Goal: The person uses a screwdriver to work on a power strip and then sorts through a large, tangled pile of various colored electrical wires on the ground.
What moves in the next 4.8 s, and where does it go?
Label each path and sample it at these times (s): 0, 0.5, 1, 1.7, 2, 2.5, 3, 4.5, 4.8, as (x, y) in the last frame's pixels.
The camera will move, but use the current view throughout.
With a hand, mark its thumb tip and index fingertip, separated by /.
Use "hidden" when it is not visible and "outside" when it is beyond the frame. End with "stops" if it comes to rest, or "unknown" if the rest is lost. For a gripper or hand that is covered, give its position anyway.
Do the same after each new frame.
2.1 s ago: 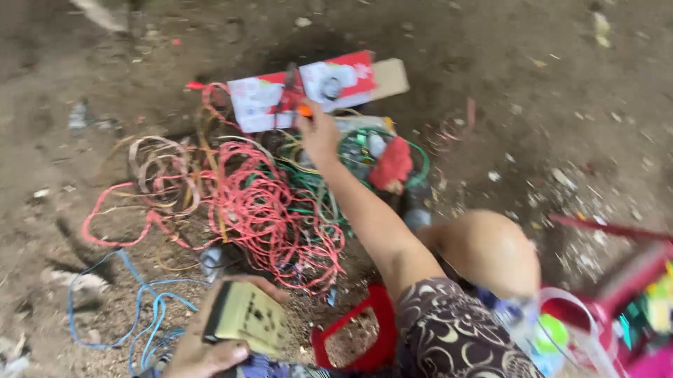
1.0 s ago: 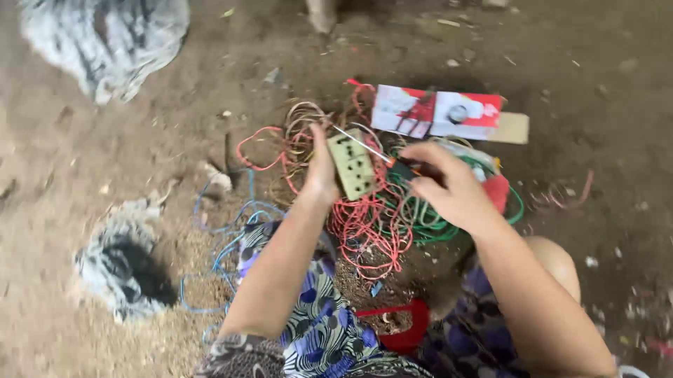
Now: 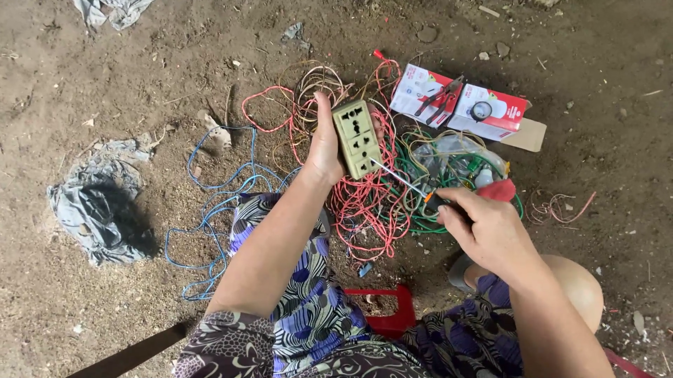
beige and black power strip: (356, 139) (372, 146) (357, 139) (360, 143) (365, 147) (366, 156) (373, 144) (346, 142) (346, 141)
orange and black screwdriver: (427, 195) (426, 200) (412, 202) (413, 201) (424, 196) (422, 194) (423, 203) (411, 208) (410, 207)
left hand: (314, 93)/(374, 108) (369, 124)/(381, 120) (337, 113)/(369, 108) (344, 120)/(367, 112) (355, 112)/(374, 127) (339, 106)/(376, 124) (379, 149)/(383, 134) (301, 103)/(359, 107) (300, 106)/(359, 106)
right hand: (444, 206)/(433, 192) (437, 211)/(431, 194) (421, 208)/(410, 209) (414, 212)/(420, 200) (428, 210)/(432, 190) (428, 205)/(420, 195) (427, 204)/(413, 216) (416, 206)/(405, 229) (419, 205)/(401, 220)

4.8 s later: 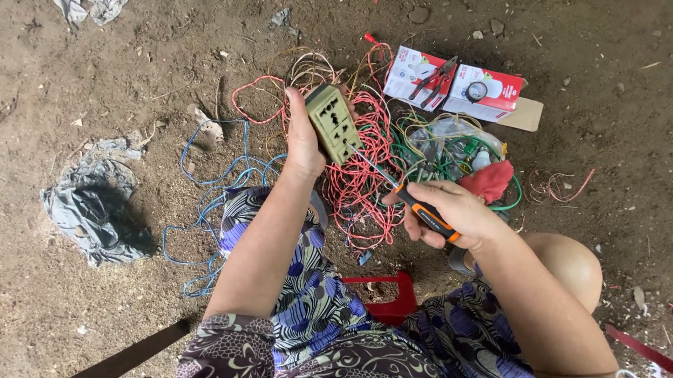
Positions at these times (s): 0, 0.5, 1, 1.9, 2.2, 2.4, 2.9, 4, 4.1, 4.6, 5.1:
beige and black power strip: (333, 125) (334, 123) (335, 126) (339, 131) (341, 131) (343, 132) (345, 132) (347, 133) (346, 133) (352, 137) (340, 140)
orange and black screwdriver: (402, 190) (397, 193) (395, 196) (399, 198) (397, 199) (398, 200) (395, 205) (390, 206) (389, 207) (387, 205) (399, 192)
left hand: (283, 90)/(345, 88) (312, 120)/(348, 97) (318, 123)/(351, 100) (311, 114)/(356, 109) (319, 115)/(361, 111) (325, 115)/(363, 113) (335, 113)/(361, 109) (339, 109)/(358, 113) (340, 110)/(358, 114) (350, 118)/(361, 125) (324, 80)/(349, 108)
right hand: (410, 187)/(393, 203) (408, 184)/(400, 223) (403, 187)/(403, 227) (407, 194)/(397, 214) (404, 193)/(403, 218) (405, 192)/(402, 214) (399, 197)/(387, 213) (393, 201)/(384, 215) (393, 203)/(383, 213) (390, 208)/(384, 209) (400, 202)/(405, 191)

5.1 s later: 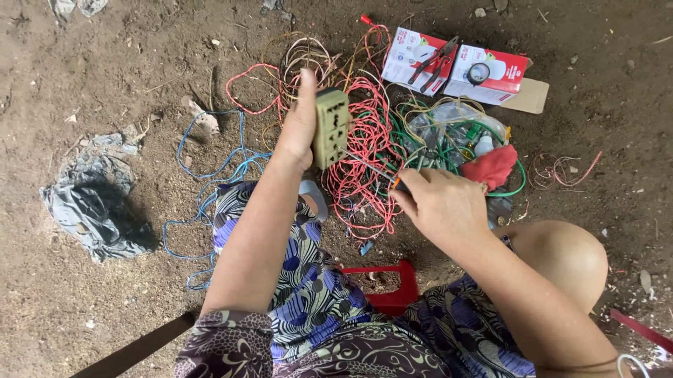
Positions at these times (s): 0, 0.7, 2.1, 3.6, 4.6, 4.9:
beige and black power strip: (331, 128) (316, 114) (322, 120) (318, 121) (325, 123) (327, 125)
orange and black screwdriver: (395, 181) (388, 192) (388, 190) (389, 195) (393, 196) (394, 198)
left hand: (310, 64)/(341, 94) (253, 77)/(327, 79) (295, 104)/(341, 94) (261, 98)/(323, 91) (273, 102)/(335, 97) (285, 114)/(344, 104)
right hand: (397, 191)/(402, 180) (397, 190)/(376, 195) (393, 182)/(371, 199) (401, 189)/(371, 194) (403, 190)/(385, 201) (401, 192)/(377, 201)

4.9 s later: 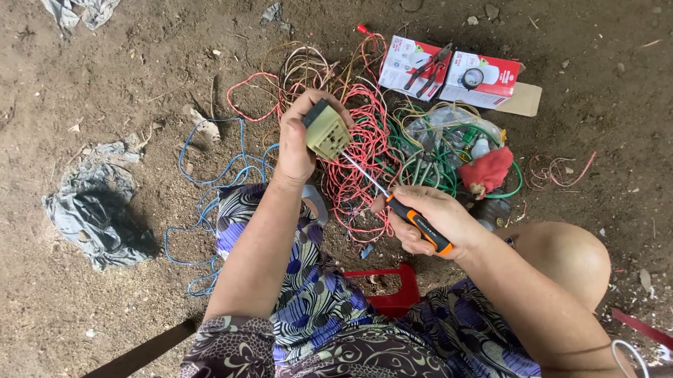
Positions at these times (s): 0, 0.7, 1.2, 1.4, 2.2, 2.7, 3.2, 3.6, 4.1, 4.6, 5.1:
beige and black power strip: (326, 129) (332, 129) (344, 136) (346, 138) (339, 142) (344, 147) (348, 146) (348, 143) (356, 140) (350, 149) (346, 152)
orange and black screwdriver: (391, 200) (394, 195) (392, 199) (394, 199) (412, 177) (405, 180) (409, 179) (410, 181) (408, 182) stops
left hand: (285, 119)/(342, 109) (302, 107)/(343, 106) (332, 116)/(360, 114) (332, 112)/(361, 115) (287, 92)/(353, 112) (312, 90)/(346, 113) (328, 100)/(354, 115) (350, 118)/(361, 125) (359, 124)/(358, 131) (352, 119)/(358, 134) (345, 110)/(364, 140)
right hand: (398, 193)/(375, 202) (398, 186)/(375, 196) (394, 203)/(388, 196) (393, 207)/(392, 193) (409, 189)/(414, 174) (404, 193)/(408, 177) (410, 190)/(410, 176) (410, 192)/(411, 178) (405, 194)/(409, 178) (405, 192)/(408, 177) (403, 192)/(403, 178)

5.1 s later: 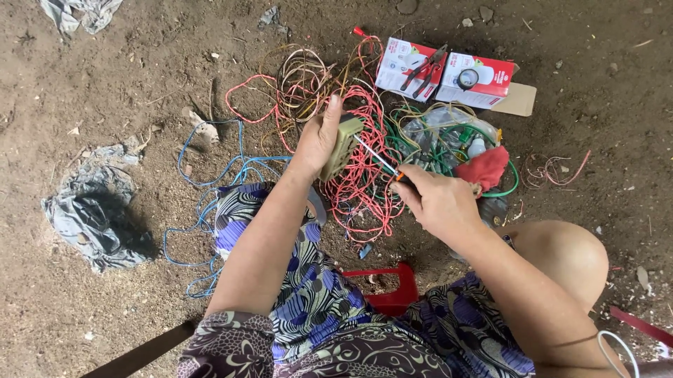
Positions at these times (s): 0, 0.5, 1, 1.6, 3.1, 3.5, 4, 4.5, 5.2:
beige and black power strip: (342, 146) (339, 144) (318, 131) (317, 129) (316, 133) (320, 132) (329, 152) (327, 143) (311, 128)
orange and black screwdriver: (399, 174) (397, 174) (406, 181) (391, 185) (389, 190) (389, 188) (393, 196) (402, 199) (415, 156)
left hand: (340, 103)/(360, 135) (332, 101)/(355, 125) (283, 75)/(319, 99) (264, 81)/(321, 95) (261, 84)/(329, 97) (266, 89)/(327, 99) (299, 90)/(348, 117) (315, 85)/(338, 113) (270, 88)/(303, 96)
right hand: (398, 186)/(399, 172) (395, 185)/(395, 170) (407, 192)/(405, 181) (401, 202)/(398, 180) (401, 202)/(394, 187) (401, 201)/(394, 187) (406, 205)/(394, 191) (413, 208)/(402, 198) (430, 174)/(412, 146)

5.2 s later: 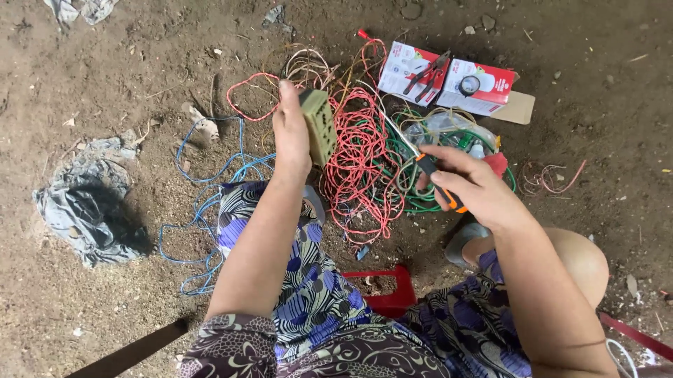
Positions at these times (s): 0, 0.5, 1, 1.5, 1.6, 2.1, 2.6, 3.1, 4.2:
beige and black power strip: (319, 127) (308, 127) (308, 129) (307, 127) (315, 137) (356, 153) (353, 150) (353, 151) (387, 175)
orange and black screwdriver: (422, 159) (421, 163) (408, 176) (433, 150) (435, 151) (430, 161) (428, 160) (431, 159) (402, 180)
left hand: (282, 86)/(311, 95) (254, 85)/(304, 95) (248, 82)/(314, 91) (259, 86)/(301, 90) (300, 85)/(327, 97) (366, 139)/(372, 102) (362, 142)/(368, 108) (363, 144)/(364, 100) (402, 166)/(398, 171)
right hand: (436, 177)/(419, 148) (439, 182)/(419, 158) (424, 194)/(407, 169) (441, 163)/(435, 149) (444, 163)/(437, 150) (441, 177)/(433, 159) (440, 176)/(431, 159) (442, 173)/(434, 155) (424, 163)/(421, 159)

